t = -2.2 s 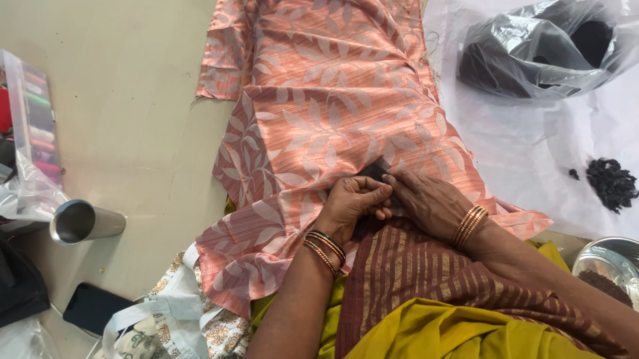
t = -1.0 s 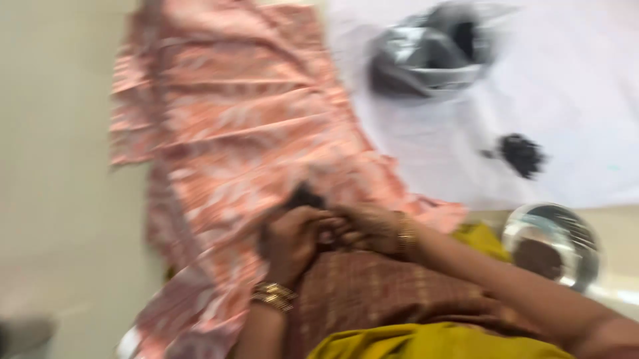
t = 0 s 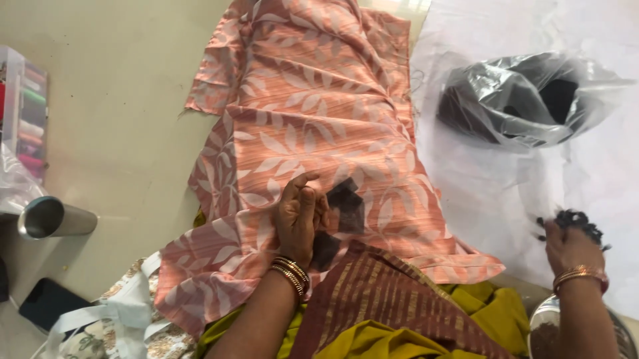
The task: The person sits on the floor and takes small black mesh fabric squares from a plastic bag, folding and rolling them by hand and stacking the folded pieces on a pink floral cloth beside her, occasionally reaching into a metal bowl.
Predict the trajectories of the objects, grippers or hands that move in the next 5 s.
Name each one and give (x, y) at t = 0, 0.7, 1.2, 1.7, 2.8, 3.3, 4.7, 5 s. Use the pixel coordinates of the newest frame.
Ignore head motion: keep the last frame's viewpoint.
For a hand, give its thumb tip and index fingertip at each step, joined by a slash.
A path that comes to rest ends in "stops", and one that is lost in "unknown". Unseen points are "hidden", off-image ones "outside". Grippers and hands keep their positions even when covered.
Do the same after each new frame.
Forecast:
small rolled black mesh bundle: (541, 237) (557, 229) stops
clear plastic bag of black fabric: (521, 102) (521, 102) (521, 102) (521, 102) (521, 102) (531, 88) (500, 137) (497, 140)
black mesh square: hidden (372, 197) (392, 174) (370, 202) (344, 181) (342, 179) (346, 182) (348, 180)
left hand: (309, 189)/(321, 176) (341, 189)/(329, 170) (339, 181)/(342, 176) (308, 171)/(335, 172) (343, 193)/(339, 201) stops
right hand: (544, 220)/(554, 239) (381, 203)/(379, 186) (399, 179)/(396, 178) (377, 192)/(373, 178) (470, 129)/(521, 84) (486, 116)/(493, 107) (486, 128)/(489, 121) (477, 132)/(486, 136)

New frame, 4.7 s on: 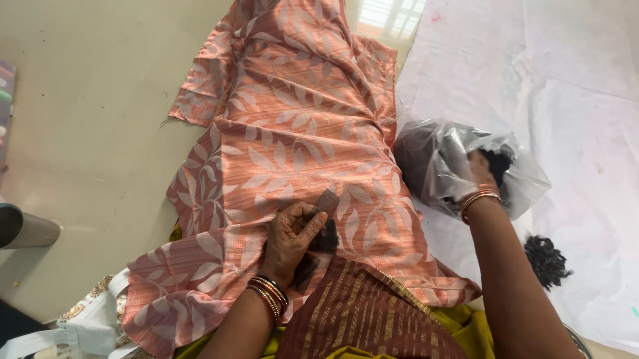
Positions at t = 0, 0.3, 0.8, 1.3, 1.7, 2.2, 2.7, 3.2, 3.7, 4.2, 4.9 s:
black mesh square: (326, 203) (329, 201) (324, 200) (311, 198) (297, 188) (309, 203) (330, 206) (335, 210) (342, 217) (324, 211) (307, 209)
bunch of black mesh squares: hidden (490, 165) (516, 178) (438, 214) (350, 230) (351, 240) stops
black mesh square: hidden hidden hidden hidden hidden hidden (387, 250) (367, 221) (356, 208) (405, 267) (405, 267)
left hand: (325, 216)/(322, 222) (325, 216)/(321, 222) (322, 213)/(320, 217) (299, 208)/(296, 206) (286, 200)/(283, 196) (306, 203)/(296, 186) (328, 209)/(322, 198) (338, 223)/(344, 217) (341, 224)/(343, 211) (332, 213)/(325, 212) (316, 215)/(313, 201)
right hand: (457, 159)/(460, 153) (450, 162)/(457, 166) (527, 189)/(520, 171) (455, 219)/(437, 201) (377, 218)/(368, 198) (397, 206)/(390, 198) (397, 241)/(395, 235) (382, 216)/(379, 215) (365, 213)/(364, 210) (395, 213)/(394, 210) outside/(555, 353)

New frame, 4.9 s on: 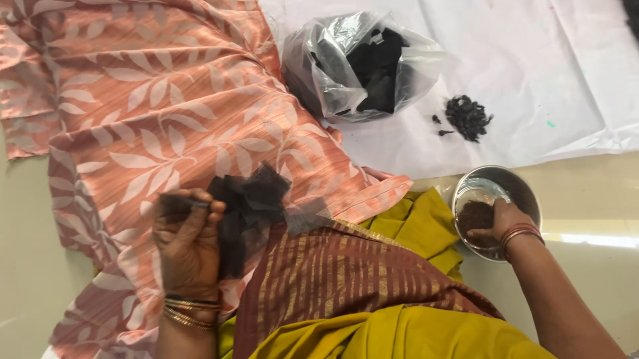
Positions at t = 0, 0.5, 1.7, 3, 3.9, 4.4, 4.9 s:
black mesh square: (182, 206) (213, 198) (225, 201) (232, 199) (236, 207) stops
left hand: (197, 207)/(185, 193) (221, 205)/(226, 185) (246, 211)/(248, 186) (243, 205)/(250, 183) (242, 213)/(249, 191) stops
right hand: (471, 233)/(494, 205) (484, 220)/(491, 216) (239, 198)/(225, 194) (259, 190)/(238, 188) (436, 142)/(439, 144) (474, 224)/(481, 219) unknown

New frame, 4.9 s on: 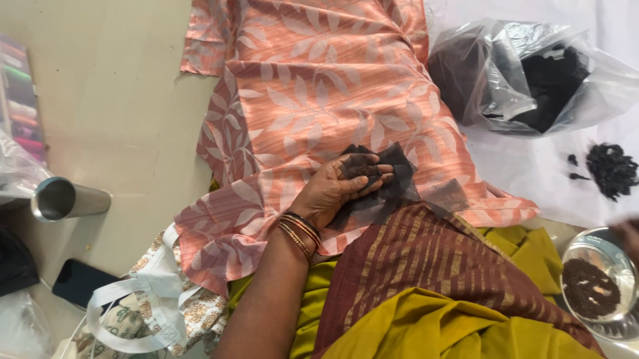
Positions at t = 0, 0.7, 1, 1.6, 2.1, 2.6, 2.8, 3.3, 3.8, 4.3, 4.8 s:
black mesh square: (360, 168) (358, 170) (362, 169) (358, 170) (362, 170) (364, 173) (366, 169) (366, 170) (365, 177) (370, 179) (369, 181)
left hand: (366, 179)/(374, 163) (370, 181)/(377, 161) (368, 179)/(376, 161) (367, 180)/(374, 159) (368, 182)/(377, 162) (370, 183)/(373, 165) (371, 182)/(372, 165) (366, 184)/(368, 165) (361, 175)/(367, 171) (364, 174)/(370, 175) (360, 170)/(369, 178)

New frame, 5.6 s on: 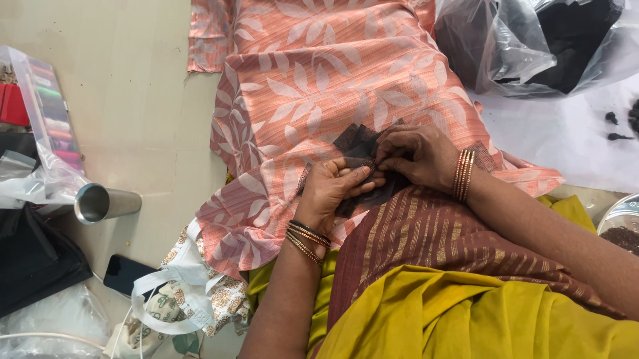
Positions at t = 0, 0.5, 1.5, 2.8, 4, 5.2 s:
black mesh square: (365, 166) (364, 167) (362, 167) (370, 164) (362, 162) (393, 148)
left hand: (365, 169)/(369, 166) (364, 169)/(367, 168) (364, 169)/(364, 165) (363, 170)/(365, 154) (359, 169)/(337, 132) (374, 153)/(341, 118)
right hand: (383, 168)/(383, 158) (381, 169)/(383, 161) (382, 170)/(372, 162) (380, 169)/(375, 153) (372, 172)/(365, 159) (401, 155)/(399, 148)

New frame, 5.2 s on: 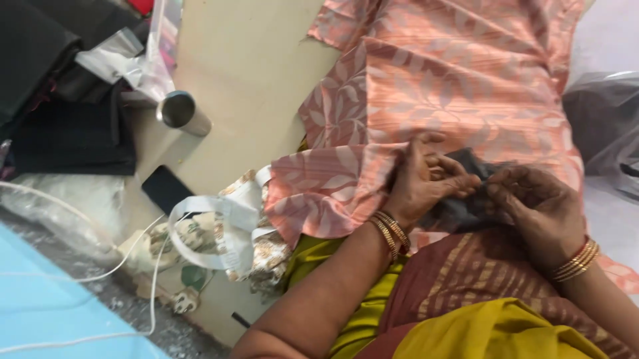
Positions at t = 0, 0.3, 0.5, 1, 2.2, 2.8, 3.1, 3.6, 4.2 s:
black mesh square: (483, 183) (430, 166) (452, 186) (459, 196) (463, 196) (463, 204) (453, 195) (471, 209) (454, 189)
left hand: (468, 181)/(443, 138) (429, 156)/(432, 171) (446, 179)/(451, 201) (451, 204)/(453, 197) (457, 202)/(458, 193) (458, 206)/(459, 202) (445, 190)/(445, 189) (462, 210)/(460, 207) (451, 193)/(452, 198)
right hand: (487, 193)/(485, 186) (472, 187)/(478, 169) (469, 195)/(472, 177) (464, 200)/(474, 170) (471, 202)/(474, 210) (474, 203)/(475, 223) (477, 200)/(480, 186) (479, 211)/(486, 168) (473, 217)/(464, 187)

